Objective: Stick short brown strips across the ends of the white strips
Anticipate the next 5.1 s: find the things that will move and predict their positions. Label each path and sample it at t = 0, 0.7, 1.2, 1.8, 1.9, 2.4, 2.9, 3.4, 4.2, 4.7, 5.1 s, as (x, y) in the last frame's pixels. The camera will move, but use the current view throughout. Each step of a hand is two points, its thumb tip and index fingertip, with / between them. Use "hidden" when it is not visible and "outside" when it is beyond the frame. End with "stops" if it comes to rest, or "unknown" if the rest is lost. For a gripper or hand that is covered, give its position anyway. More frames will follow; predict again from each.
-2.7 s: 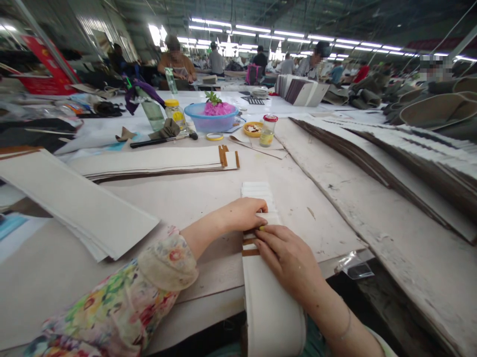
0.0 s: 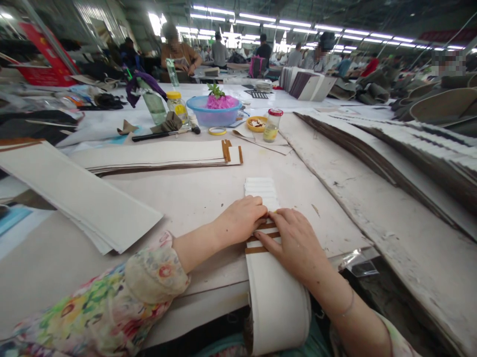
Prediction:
left hand: (265, 221)/(263, 223) (254, 223)/(255, 220) (239, 228)/(250, 223) (267, 205)/(266, 209) (267, 208)/(263, 211) (268, 204)/(268, 208) (273, 209)/(276, 206) (273, 209)/(278, 211) (260, 212)/(265, 209) (257, 212)/(260, 213) (257, 214)/(258, 214)
right hand: (260, 234)/(266, 220) (257, 233)/(255, 217) (258, 233)/(253, 221) (262, 230)/(258, 222) (262, 230)/(258, 222) (263, 229)/(258, 223) (263, 229)/(259, 223) (263, 229)/(263, 227) (267, 225)/(265, 216) (257, 222)/(260, 209) (256, 222)/(262, 213)

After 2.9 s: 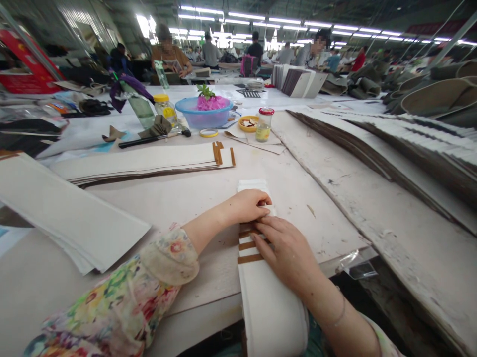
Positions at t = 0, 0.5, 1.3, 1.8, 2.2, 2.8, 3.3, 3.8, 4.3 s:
bunch of white strips with brown ends: (271, 297) (271, 298) (273, 295) (277, 294) (276, 294) (279, 293) (279, 292) (279, 287) (279, 288)
left hand: (267, 212)/(270, 209) (268, 212)/(273, 213) (254, 216)/(259, 213) (251, 216)/(254, 217) (250, 218)/(251, 218) (244, 224)/(247, 220) (255, 265)/(241, 214) (256, 263)/(239, 212) (256, 265)/(249, 223)
right hand: (256, 235)/(252, 229) (256, 236)/(257, 233) (260, 230)/(258, 221) (251, 227)/(254, 213) (250, 227)/(256, 217) (248, 226)/(248, 222) (256, 216)/(254, 220) (251, 206)/(262, 218) (239, 209)/(249, 218)

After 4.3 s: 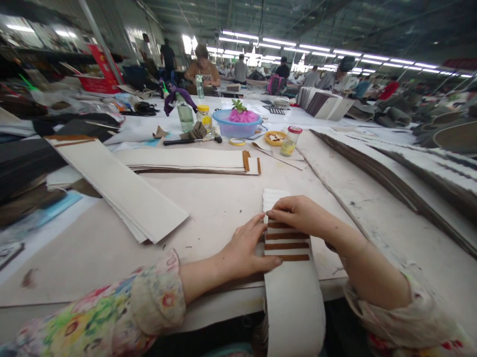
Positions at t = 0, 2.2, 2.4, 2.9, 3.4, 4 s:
bunch of white strips with brown ends: (293, 295) (96, 219) stops
bunch of plain white strips: (277, 195) hidden (288, 278) (284, 284) stops

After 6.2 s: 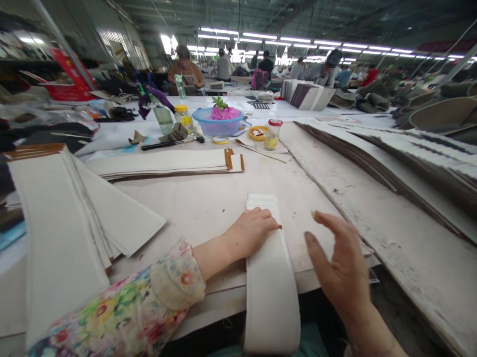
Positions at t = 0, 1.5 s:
small yellow lump: (316, 214) (263, 227)
left hand: (275, 232)/(277, 231) (247, 240)/(257, 231)
right hand: (310, 237)/(318, 214) (262, 239)/(258, 229)

